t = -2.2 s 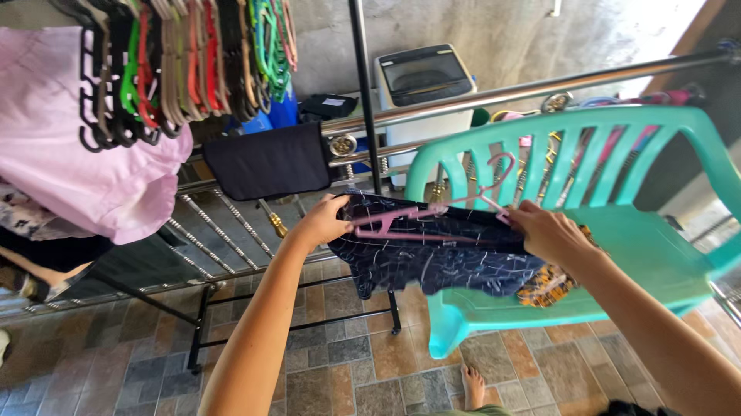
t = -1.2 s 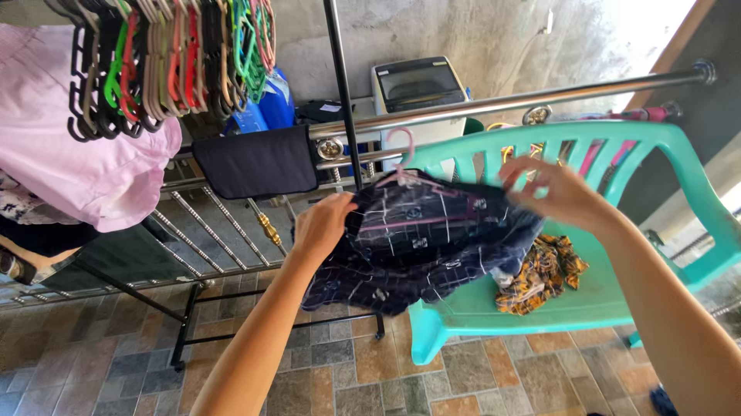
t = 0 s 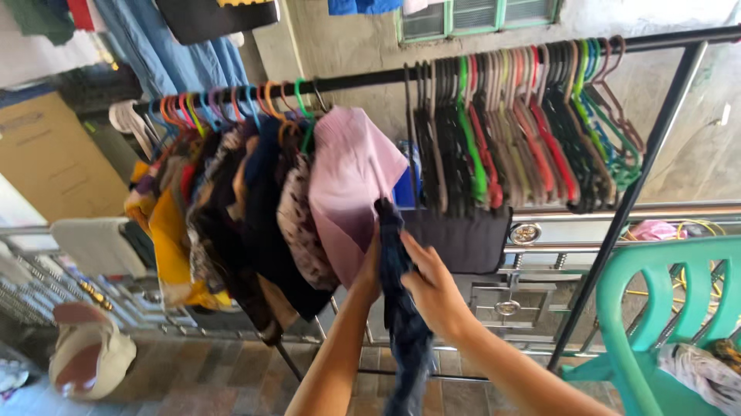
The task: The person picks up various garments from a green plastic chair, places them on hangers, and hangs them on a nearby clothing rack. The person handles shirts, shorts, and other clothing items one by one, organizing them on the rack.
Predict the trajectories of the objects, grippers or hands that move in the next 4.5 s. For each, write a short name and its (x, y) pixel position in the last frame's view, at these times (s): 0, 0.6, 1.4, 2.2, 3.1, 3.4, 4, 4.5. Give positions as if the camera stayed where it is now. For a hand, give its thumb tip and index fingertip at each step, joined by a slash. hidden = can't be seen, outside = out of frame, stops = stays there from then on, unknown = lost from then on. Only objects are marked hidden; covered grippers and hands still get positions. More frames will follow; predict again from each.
navy checked shorts: (403, 306) (374, 223) (313, 253) hidden hidden hidden hidden hidden
pink plastic hanger: (466, 162) (343, 72) hidden hidden hidden hidden hidden hidden
beige shorts with red trim: (700, 372) (700, 372) (700, 372) (700, 372) (674, 347) outside outside outside
left hand: (379, 222)/(390, 226) (337, 202)/(354, 201) (419, 356)/(413, 339) (702, 404)/(697, 391) (669, 394)/(665, 364) (730, 356)/(701, 306) (727, 217)/(732, 226) outside/(739, 214)
right hand: (406, 277)/(403, 234) (342, 151)/(349, 115) (536, 347)/(543, 313) outside (696, 384)/(700, 385) outside outside outside

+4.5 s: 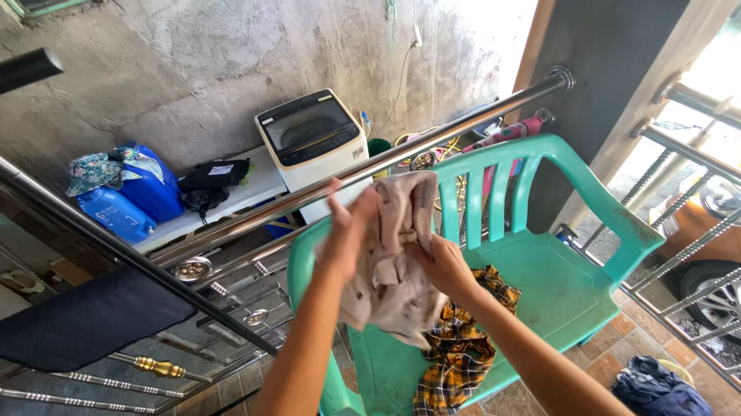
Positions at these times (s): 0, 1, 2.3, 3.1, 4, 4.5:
beige shorts with red trim: (391, 260) (428, 207) (450, 252) (470, 262) (418, 288) (430, 292)
left hand: (355, 193)/(359, 183) (344, 203)/(345, 179) (369, 250)/(360, 224) (398, 263)/(410, 250) (397, 231)/(407, 230) (423, 207)/(423, 207)
right hand: (409, 247)/(414, 248) (528, 172)/(511, 157) (466, 231)/(426, 203) (550, 235)/(549, 195) (462, 250)/(452, 226) (446, 217)/(439, 211)

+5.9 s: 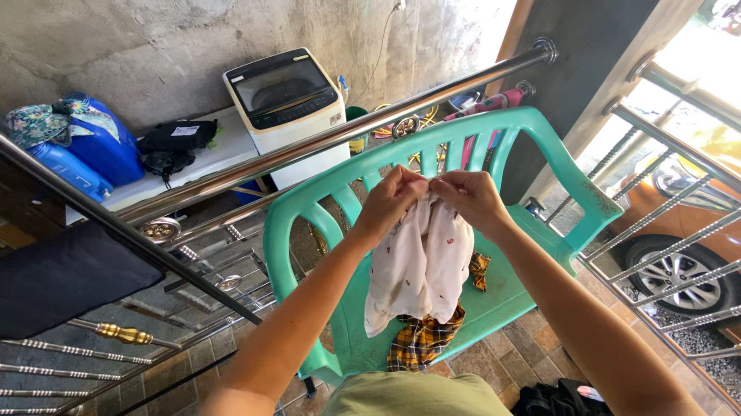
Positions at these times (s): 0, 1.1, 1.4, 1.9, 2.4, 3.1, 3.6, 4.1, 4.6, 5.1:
beige shorts with red trim: (419, 260) (411, 289) (401, 293) (501, 279) (514, 231) (422, 228) (416, 222) (307, 255) (151, 294) (65, 311)
left hand: (423, 187)/(423, 187) (420, 225)/(413, 212) (396, 230)/(400, 220) (327, 291)/(329, 276) (444, 251)/(438, 241) (324, 182)/(335, 172) (312, 210)/(320, 200) (178, 278)/(173, 242) (34, 314)/(9, 276) outside
right hand: (435, 186)/(432, 187) (429, 221)/(433, 228) (441, 235)/(443, 239) (497, 197)/(518, 208) (518, 152)/(535, 159) (511, 189)/(502, 191) (491, 164)/(477, 159) (362, 158)/(342, 152) outside outside

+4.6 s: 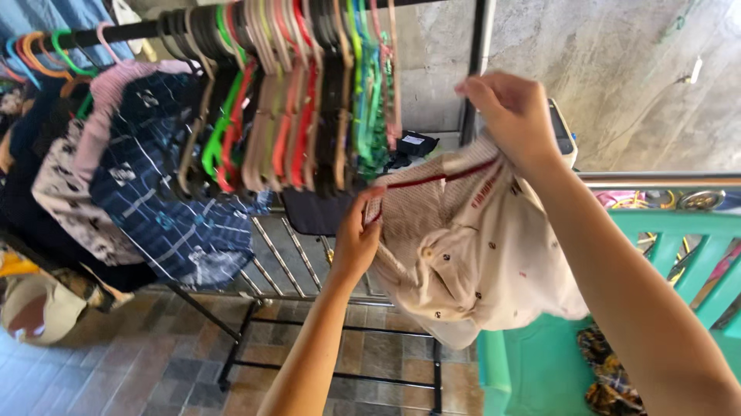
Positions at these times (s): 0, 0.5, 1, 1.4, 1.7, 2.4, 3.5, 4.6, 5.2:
beige shorts with red trim: (469, 248) (403, 232) (402, 244) (424, 348) (463, 379) outside (535, 414) (369, 261) (367, 259)
maroon plastic hanger: (395, 87) (387, 66) (423, 75) (509, 272) (521, 340) outside (528, 248) (431, 75) (431, 75)
left hand: (373, 225)/(378, 195) (334, 215)/(343, 198) (354, 222)/(351, 207) (379, 248)/(376, 244) (422, 270)/(420, 262) (476, 303)/(486, 294) (427, 275)/(413, 248) (346, 200)/(345, 197) (347, 208)/(350, 191)
right hand: (467, 91)/(461, 91) (378, 97)/(394, 93) (425, 125)/(439, 123) (515, 328)/(511, 313) outside/(542, 401) outside (552, 307)/(551, 280) (332, 97)/(336, 91) (341, 118)/(364, 108)

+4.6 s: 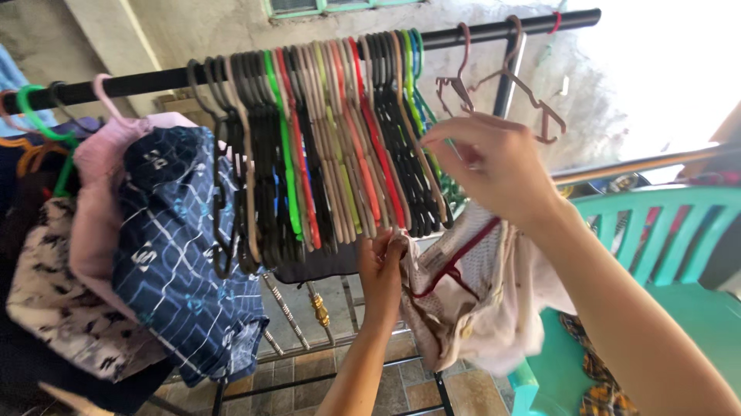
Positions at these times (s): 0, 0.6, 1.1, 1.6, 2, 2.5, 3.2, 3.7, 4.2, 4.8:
beige shorts with red trim: (475, 295) (446, 293) (447, 299) (540, 357) (541, 355) (500, 350) (581, 369) outside outside (621, 359)
black plastic hanger: hidden (403, 141) (427, 149) (569, 219) (561, 206) (705, 278) (638, 342) outside outside (654, 310)
left hand: (399, 241)/(394, 238) (401, 249)/(398, 232) (400, 252)/(400, 242) (456, 263)/(452, 254) (467, 277)/(463, 267) (401, 281)/(418, 273) (515, 305)/(548, 287) (635, 340)/(620, 302) (708, 315)/(691, 298) (615, 311)/(615, 296)
right hand: (440, 148)/(434, 141) (396, 164)/(407, 150) (426, 158)/(438, 149) (584, 264)/(574, 262) (597, 286)/(587, 290) (634, 293)/(620, 297) (703, 379)/(715, 371) outside outside outside

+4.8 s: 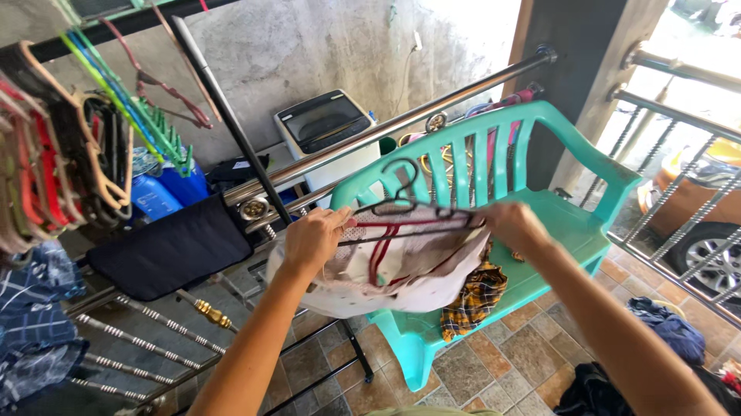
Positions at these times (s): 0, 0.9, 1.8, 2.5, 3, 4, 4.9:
navy checked shorts: (37, 329) (37, 329) (37, 329) (37, 329) outside outside outside
beige shorts with red trim: (382, 263) (399, 244) (322, 298) (59, 378) outside outside outside
black plastic hanger: (399, 217) (391, 186) (310, 235) (64, 298) outside outside outside
left hand: (350, 225)/(350, 214) (339, 194)/(331, 181) (255, 290)/(215, 256) outside/(31, 264) outside outside (109, 332)/(101, 310)
right hand: (489, 220)/(481, 219) (461, 196)/(455, 182) (384, 233)/(384, 217) (124, 339)/(127, 305) outside outside outside

